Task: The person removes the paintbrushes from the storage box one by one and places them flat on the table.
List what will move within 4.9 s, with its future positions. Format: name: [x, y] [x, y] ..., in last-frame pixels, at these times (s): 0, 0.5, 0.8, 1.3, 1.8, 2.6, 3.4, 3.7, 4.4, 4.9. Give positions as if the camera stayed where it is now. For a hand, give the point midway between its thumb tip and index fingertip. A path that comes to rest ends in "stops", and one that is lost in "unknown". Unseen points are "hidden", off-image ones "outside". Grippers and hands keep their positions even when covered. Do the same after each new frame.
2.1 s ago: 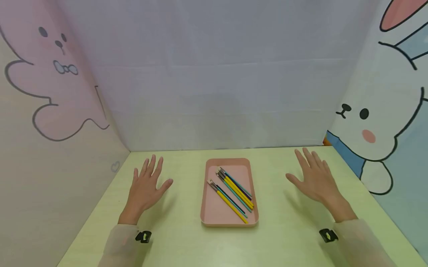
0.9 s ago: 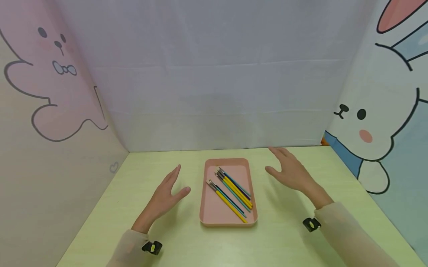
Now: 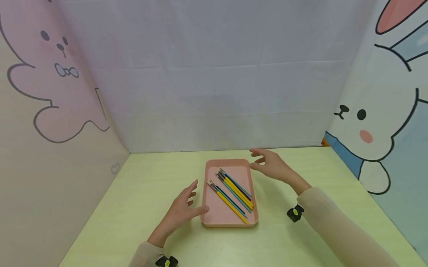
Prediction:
thin teal paintbrush: [237, 183] [237, 183] [237, 183] [237, 183] [237, 183] [237, 183] [236, 183] [236, 181] [246, 172] [264, 173]
left hand: [202, 193] [205, 198] [207, 200] [208, 203] stops
right hand: [248, 157] [243, 158] [240, 161] [236, 164] [232, 170] [230, 176] [231, 180] [231, 177] [243, 170] [263, 173]

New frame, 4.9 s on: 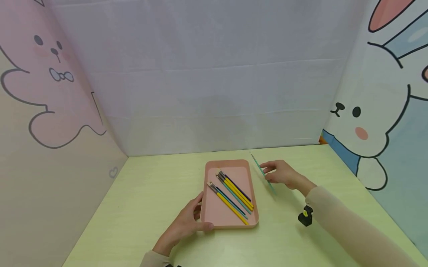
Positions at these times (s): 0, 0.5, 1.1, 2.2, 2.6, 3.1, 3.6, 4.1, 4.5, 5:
thin teal paintbrush: [263, 173] [275, 182] [278, 185] [274, 187] [274, 186] [273, 187] [267, 187] stops
right hand: [261, 172] [274, 178] [277, 182] [274, 184] [273, 184] [273, 184] [273, 182] [267, 173] [253, 166] [235, 168]

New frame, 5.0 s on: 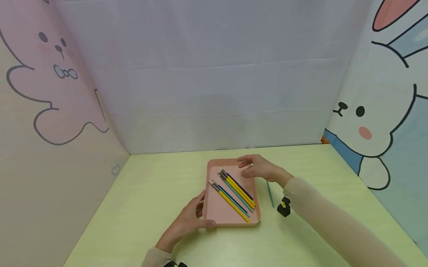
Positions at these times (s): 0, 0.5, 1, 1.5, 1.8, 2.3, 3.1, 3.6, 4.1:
dark navy paintbrush: [238, 184] [238, 184] [238, 184] [237, 184] [237, 183] [237, 183] [239, 175] [256, 172] [272, 177]
right hand: [237, 167] [234, 172] [231, 178] [233, 179] [233, 181] [233, 181] [235, 173] [252, 169] [269, 174]

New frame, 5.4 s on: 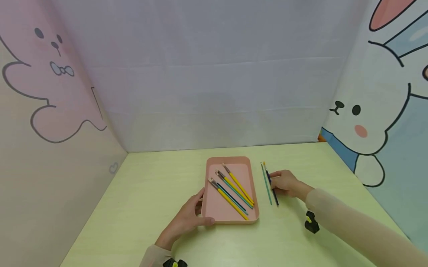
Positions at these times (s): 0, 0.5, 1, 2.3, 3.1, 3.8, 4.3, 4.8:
right hand: [271, 182] [270, 182] [269, 182] [264, 172] [240, 164] [234, 168] [231, 172] [231, 179]

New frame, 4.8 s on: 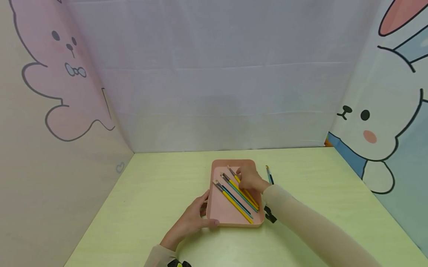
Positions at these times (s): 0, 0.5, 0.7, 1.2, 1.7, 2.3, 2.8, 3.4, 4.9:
yellow paintbrush: [243, 186] [243, 186] [243, 184] [245, 179] [257, 170] [282, 178] [284, 181] [282, 184] [278, 186]
right hand: [236, 181] [236, 181] [236, 180] [238, 170] [252, 163] [278, 170] [281, 172] [279, 176] [275, 180]

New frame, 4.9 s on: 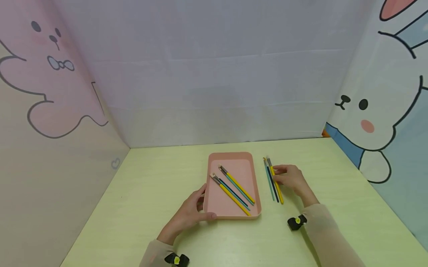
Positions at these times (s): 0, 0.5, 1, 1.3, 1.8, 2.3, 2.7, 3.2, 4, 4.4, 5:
right hand: [272, 173] [272, 174] [272, 173] [272, 173] [273, 169] [269, 163] [256, 162] [237, 164] [232, 177] stops

